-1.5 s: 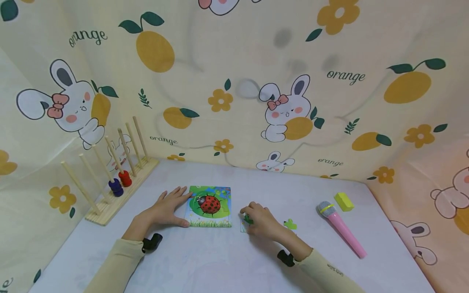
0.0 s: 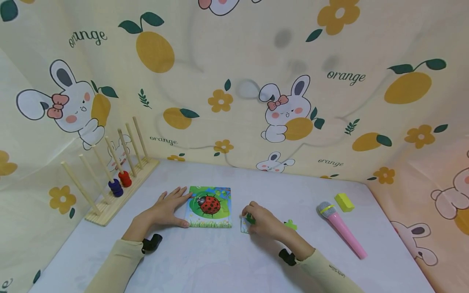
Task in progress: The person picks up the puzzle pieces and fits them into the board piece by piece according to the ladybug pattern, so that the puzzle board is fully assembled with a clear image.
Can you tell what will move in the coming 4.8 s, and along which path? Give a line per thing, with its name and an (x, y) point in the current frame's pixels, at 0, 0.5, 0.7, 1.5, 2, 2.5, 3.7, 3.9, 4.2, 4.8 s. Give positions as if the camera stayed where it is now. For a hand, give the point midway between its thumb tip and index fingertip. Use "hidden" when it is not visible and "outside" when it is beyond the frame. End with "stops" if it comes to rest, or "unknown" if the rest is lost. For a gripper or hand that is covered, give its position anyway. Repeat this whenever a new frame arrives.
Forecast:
green and white corner puzzle piece: (247, 224) (239, 222) (227, 215) (196, 214) (194, 214) stops
right hand: (250, 224) (242, 220) (231, 214) (200, 210) (198, 210) (198, 211) (200, 213) (199, 213) (199, 214) (200, 218)

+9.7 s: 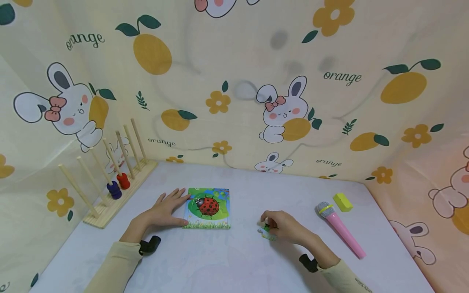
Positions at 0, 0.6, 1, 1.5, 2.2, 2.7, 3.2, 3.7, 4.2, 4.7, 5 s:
puzzle piece with ladybug legs: (267, 231) (247, 224) (226, 212) (204, 215) (204, 217) stops
right hand: (270, 226) (252, 220) (230, 212) (208, 214) (207, 215) stops

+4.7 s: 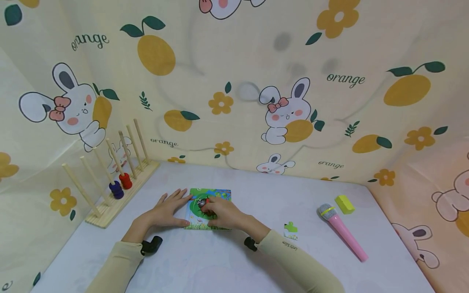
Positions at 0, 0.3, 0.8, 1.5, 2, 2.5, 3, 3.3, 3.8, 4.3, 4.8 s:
right hand: (209, 220) (209, 220) (208, 219) (208, 220) (209, 220) (209, 219) (208, 219) (210, 220) (213, 236) stops

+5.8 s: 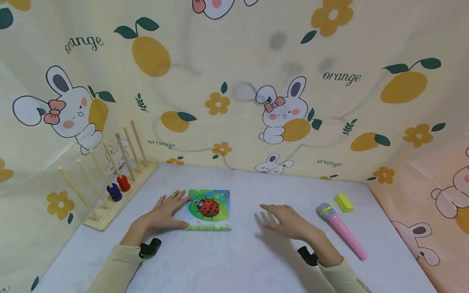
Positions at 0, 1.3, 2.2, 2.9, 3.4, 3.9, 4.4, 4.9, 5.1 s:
lime and white corner puzzle piece: hidden (290, 229) (290, 229) (290, 229) (281, 227) (242, 213) (221, 215) stops
right hand: (266, 216) (293, 229) (292, 229) (292, 231) (285, 225) (247, 212) (225, 214) stops

